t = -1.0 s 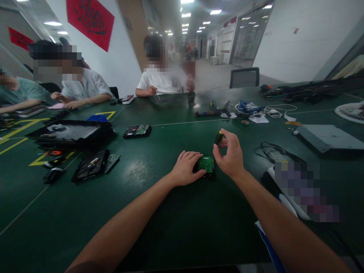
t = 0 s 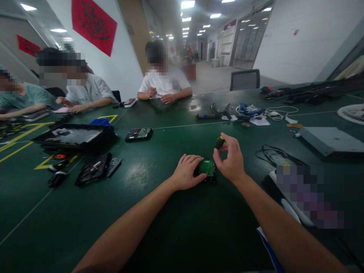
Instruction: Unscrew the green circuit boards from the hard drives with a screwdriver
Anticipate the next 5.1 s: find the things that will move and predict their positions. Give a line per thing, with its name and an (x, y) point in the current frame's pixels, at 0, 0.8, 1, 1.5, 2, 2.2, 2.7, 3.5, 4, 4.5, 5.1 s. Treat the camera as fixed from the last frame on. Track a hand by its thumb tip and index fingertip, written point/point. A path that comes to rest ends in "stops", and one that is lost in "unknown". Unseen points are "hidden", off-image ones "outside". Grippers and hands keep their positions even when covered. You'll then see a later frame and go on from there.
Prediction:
yellow and black screwdriver: (218, 146) (217, 145) (217, 145) (217, 145) (217, 146) (217, 145) (217, 146) (217, 145) (217, 146) (224, 143) (231, 142)
left hand: (206, 175)/(205, 158) (206, 175)/(205, 158) (206, 175)/(205, 158) (206, 175)/(205, 158) (206, 175)/(205, 158) (206, 175)/(205, 158) (206, 175)/(205, 158) (206, 175)/(205, 158) (206, 175)/(205, 158) (206, 175)/(205, 158) (205, 186)/(202, 155)
right hand: (217, 150)/(221, 133) (216, 149)/(221, 133) (216, 149)/(220, 133) (215, 149)/(220, 133) (215, 150)/(220, 133) (216, 150)/(220, 133) (216, 150)/(220, 133) (216, 150)/(220, 133) (216, 150)/(220, 133) (221, 146)/(232, 130) (227, 144)/(240, 129)

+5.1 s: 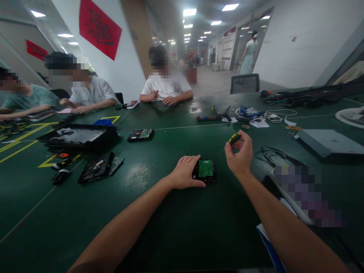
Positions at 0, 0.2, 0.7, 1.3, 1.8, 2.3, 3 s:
yellow and black screwdriver: (231, 142) (231, 142) (228, 143) (226, 144) (227, 143) (224, 154) (222, 154)
black hard drive with round motor: (96, 168) (96, 168) (96, 168) (113, 163) (149, 151) (183, 146) (193, 148)
green circuit board: (116, 165) (116, 165) (116, 165) (129, 163) (164, 153) (194, 152) (205, 155)
left hand: (206, 185)/(202, 155) (197, 188)/(192, 158) (119, 166)/(105, 164) (118, 166)/(114, 161) (154, 158)/(153, 150) (182, 153)/(185, 145) (162, 186)/(159, 159)
right hand: (228, 144)/(240, 130) (227, 144)/(237, 131) (224, 144)/(232, 132) (222, 144)/(231, 132) (223, 144)/(231, 132) (218, 152)/(218, 145) (214, 153)/(214, 151)

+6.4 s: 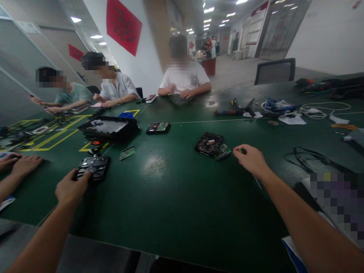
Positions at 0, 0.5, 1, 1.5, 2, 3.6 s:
black hard drive with ribbed base: hidden hidden (118, 159) (128, 153) hidden (123, 156)
green circuit board: (127, 153) (127, 153) (127, 153) (127, 153) (145, 147) (151, 150)
right hand: (234, 151)/(233, 151) (233, 152)/(233, 151) (234, 151)/(233, 151) (233, 152)/(233, 151) (235, 152)/(234, 151) (223, 157)/(226, 154)

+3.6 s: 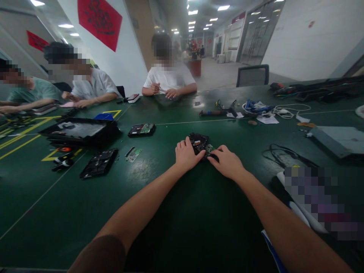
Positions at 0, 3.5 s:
black hard drive with round motor: (197, 143) (184, 166)
green circuit board: (210, 150) (217, 151)
right hand: (210, 157)/(212, 154) (222, 155)/(220, 153)

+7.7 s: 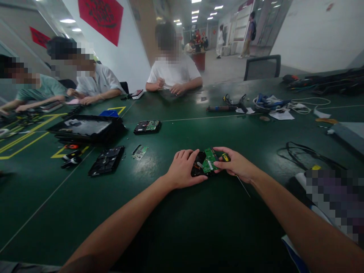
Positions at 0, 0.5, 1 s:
left hand: (206, 178)/(201, 150) (206, 172)/(201, 152) (202, 167)/(203, 156)

